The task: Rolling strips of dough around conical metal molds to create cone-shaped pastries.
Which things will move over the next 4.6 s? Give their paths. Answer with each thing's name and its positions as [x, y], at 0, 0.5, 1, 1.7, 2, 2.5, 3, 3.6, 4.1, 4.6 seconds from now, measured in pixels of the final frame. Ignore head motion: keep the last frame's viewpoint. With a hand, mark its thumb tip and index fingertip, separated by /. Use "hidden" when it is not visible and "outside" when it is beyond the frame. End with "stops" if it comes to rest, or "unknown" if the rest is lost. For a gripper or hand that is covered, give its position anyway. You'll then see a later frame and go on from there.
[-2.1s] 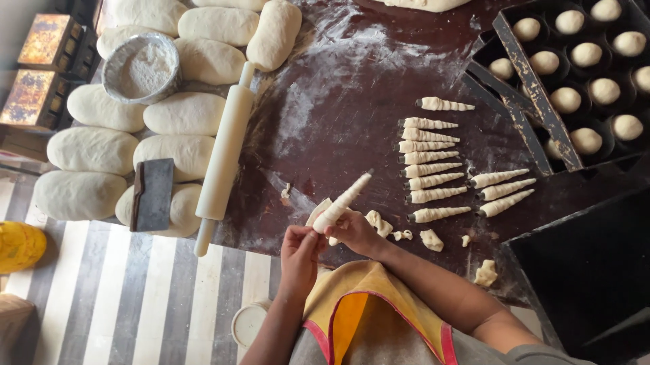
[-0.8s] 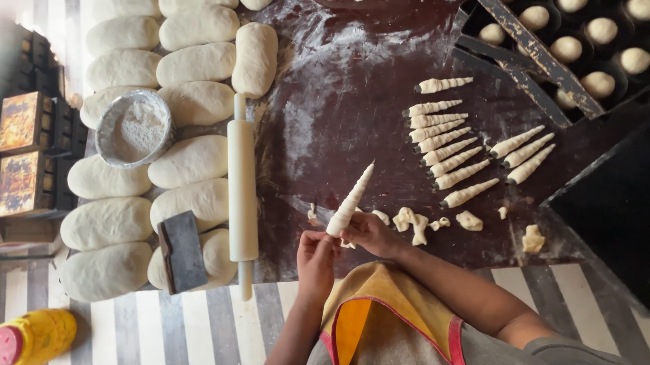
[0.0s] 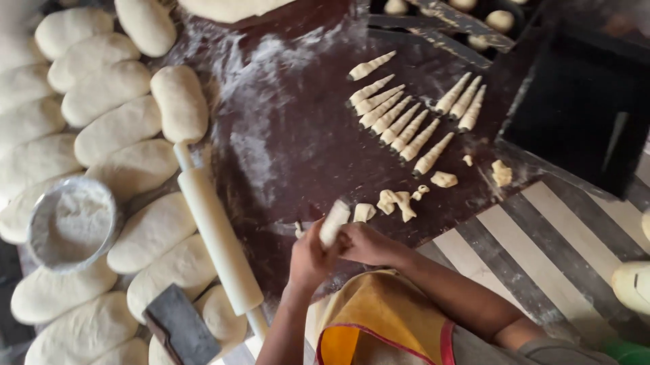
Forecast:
dough-wrapped cone mold: [334, 223] [311, 207] [392, 181] [444, 78] [465, 83] stops
conical metal mold: [614, 139] [614, 139] [614, 139] [614, 139] [615, 123] [507, 136] [334, 227] [337, 233] [312, 195] [329, 241]
wide dough strip: hidden [358, 220] [358, 220] [358, 220] [358, 220] [358, 220] [371, 221] [394, 211] [361, 225] [361, 237]
left hand: [336, 241]/[326, 219] [319, 214]/[309, 215] [392, 194]/[379, 190] [433, 94]/[429, 82] [437, 108]/[432, 94] [472, 154]/[468, 129] [350, 244]/[344, 243] [354, 247]/[351, 249] [336, 214]/[337, 215] [345, 255]/[346, 257]
right hand: [334, 259]/[326, 243] [341, 250]/[337, 246] [380, 213]/[374, 218] [559, 117]/[577, 102] [589, 141]/[612, 130] [518, 133]/[513, 117] [398, 199]/[390, 191] [395, 196]/[389, 197] [381, 243]/[377, 241] [371, 205]/[364, 203]

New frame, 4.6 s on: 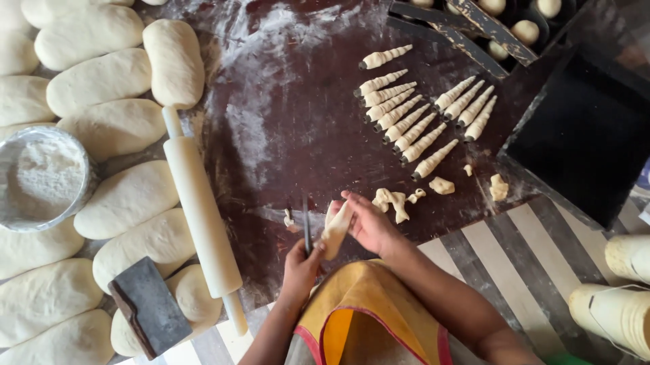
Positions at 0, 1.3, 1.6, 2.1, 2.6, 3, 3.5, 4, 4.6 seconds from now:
conical metal mold: [307, 228] [330, 226] [344, 226] [350, 214] [350, 222] [349, 222] [350, 219] [342, 210] [338, 213]
wide dough strip: [336, 229] [343, 222] [358, 189] [365, 189] [363, 206] [360, 209] [358, 210] [347, 202] [343, 206]
left hand: [321, 244]/[321, 246] [322, 238]/[321, 230] [332, 235]/[336, 225] [340, 235]/[341, 222] [337, 245]/[340, 236] [333, 245]/[334, 244] [333, 241]/[329, 239] [327, 234]/[322, 233] [319, 234]/[317, 231]
right hand: [353, 196]/[346, 194] [352, 201]/[344, 203] [360, 186]/[354, 171] [373, 189]/[362, 181] [364, 211]/[352, 201] [360, 211]/[349, 205] [356, 216]/[342, 206] [344, 225]/[333, 221] [340, 225]/[329, 220]

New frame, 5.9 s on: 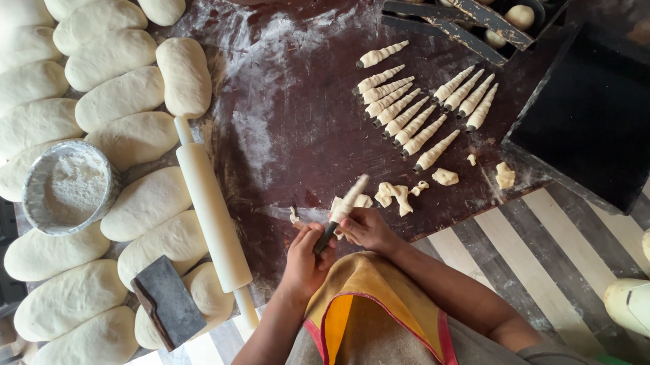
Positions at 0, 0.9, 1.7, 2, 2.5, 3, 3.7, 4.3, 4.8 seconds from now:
conical metal mold: [340, 214] [349, 209] [344, 209] [354, 212] [314, 208] [319, 203] [321, 207] [320, 205] [327, 207]
wide dough strip: [348, 201] [356, 202] [349, 198] [360, 206] [318, 204] [323, 199] [323, 201] [324, 197] [332, 200]
narrow dough strip: [336, 207] [336, 207] [336, 207] [336, 207] [331, 223] [331, 226] [318, 225] [314, 233] [318, 228]
left hand: [320, 229]/[320, 229] [331, 233]/[333, 219] [327, 232]/[327, 231] [337, 238]/[327, 223] [303, 229]/[294, 215] [307, 222]/[301, 216] [320, 232]/[318, 226] stops
right hand: [342, 221]/[333, 222] [343, 223]/[339, 199] [344, 230]/[337, 228] [346, 234]/[338, 228] [343, 213]/[349, 213] [342, 217]/[346, 211] [328, 227]/[328, 218] [334, 228]/[326, 217] [333, 229]/[326, 217]

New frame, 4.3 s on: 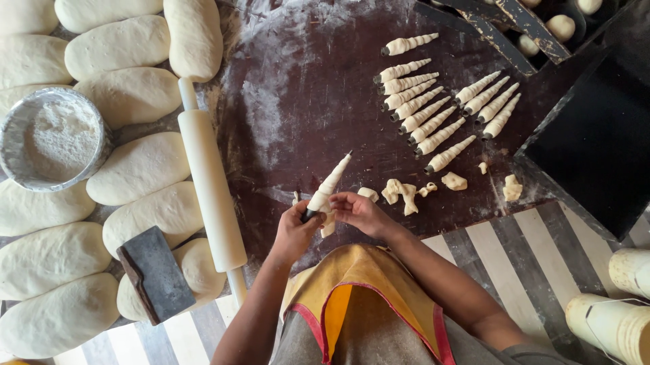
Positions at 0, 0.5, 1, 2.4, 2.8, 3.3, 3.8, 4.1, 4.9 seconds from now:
conical metal mold: [326, 189] [334, 192] [342, 201] [351, 193] [353, 197] [350, 196] [354, 189] [345, 184] [345, 181]
wide dough strip: [331, 180] [340, 185] [349, 196] [360, 187] [362, 191] [358, 189] [363, 181] [350, 176] [351, 172]
narrow dough strip: [327, 219] [331, 215] [331, 209] [339, 205] [341, 214] [342, 218] [341, 215] [338, 208] [340, 201]
right hand: [337, 214]/[329, 201] [336, 214]/[329, 201] [334, 220]/[323, 201] [337, 212]/[329, 208] [339, 214]/[331, 210] [340, 218]/[331, 215] [341, 210]/[328, 201] [338, 211]/[327, 201] [339, 208]/[333, 205]

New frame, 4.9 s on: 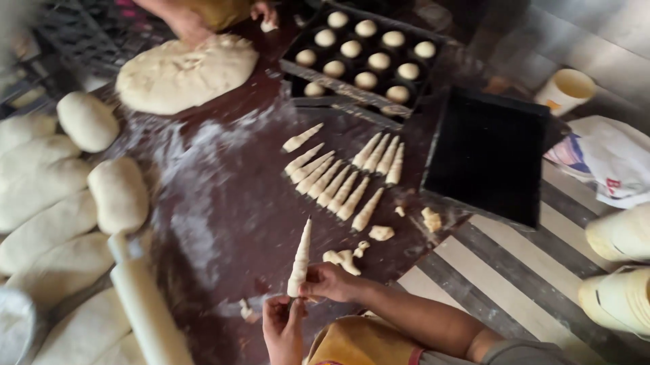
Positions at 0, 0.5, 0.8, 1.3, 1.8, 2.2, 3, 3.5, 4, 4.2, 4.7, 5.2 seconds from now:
conical metal mold: [301, 261] [319, 250] [317, 247] [326, 243] [330, 234] [314, 236] [325, 227] [337, 191] [347, 152] [348, 146] [352, 149] [352, 149]
wide dough strip: [303, 250] [322, 239] [317, 235] [327, 231] [332, 222] [314, 225] [325, 218] [339, 184] [349, 148] [351, 142] [356, 145] [356, 145]
narrow dough strip: [297, 283] [312, 272] [318, 270] [323, 266] [326, 258] [314, 258] [323, 241] [336, 203] [339, 183] [340, 176] [343, 159] [343, 159]
flat dough scrap: [302, 278] [302, 278] [302, 278] [302, 278] [302, 278] [302, 278] [302, 278] [302, 278] hidden hidden hidden [313, 244]
small dough lump: [381, 233] [381, 233] [381, 233] [381, 233] [381, 233] [381, 233] [381, 233] [381, 233] [381, 233] [381, 233] [381, 233] [377, 215]
rough dough lump: [432, 219] [432, 219] [432, 219] [432, 219] [432, 219] [432, 219] [432, 219] [432, 219] [432, 219] [432, 219] [412, 179] [384, 213]
left hand: [294, 299]/[290, 298] [314, 288]/[305, 288] [314, 286]/[312, 288] [319, 281]/[319, 280] [334, 276]/[329, 275] [324, 272]/[319, 275] [343, 227]/[330, 222] [344, 186]/[333, 178] [348, 150]/[340, 146] [349, 142]/[341, 136] [313, 193]/[306, 183] [303, 287]/[284, 274]
right hand: [301, 288]/[297, 287] [322, 277]/[312, 272] [333, 276]/[323, 276] [334, 271]/[325, 269] [337, 263]/[328, 263] [335, 263]/[323, 263] [339, 247]/[331, 244] [345, 205]/[342, 200] [357, 176]/[360, 163] [381, 188]/[378, 179] [411, 218]/[408, 203] [376, 239]/[373, 229]

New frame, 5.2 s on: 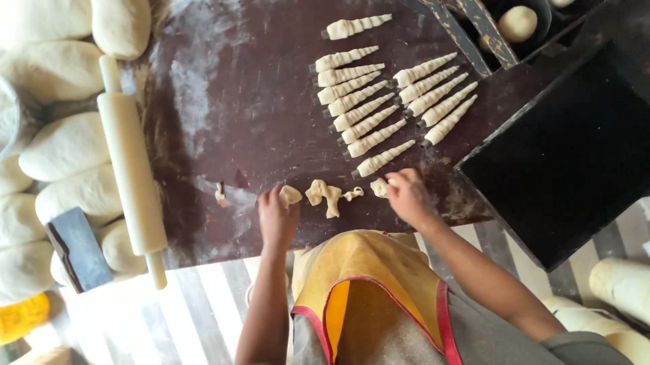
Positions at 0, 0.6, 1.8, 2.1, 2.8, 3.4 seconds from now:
rough dough lump: [393, 186] [351, 200] [346, 216] [343, 184] [355, 165] [426, 155]
left hand: [292, 203]/[278, 184] [345, 216]/[340, 186] [292, 229]/[305, 219] [293, 205]/[299, 199] [374, 167]/[373, 168] [449, 172]/[460, 140]
right hand: [386, 187]/[389, 174] [349, 220]/[348, 189] [321, 219]/[329, 208] [329, 193]/[338, 183] [364, 195]/[366, 183] [467, 131]/[431, 135]

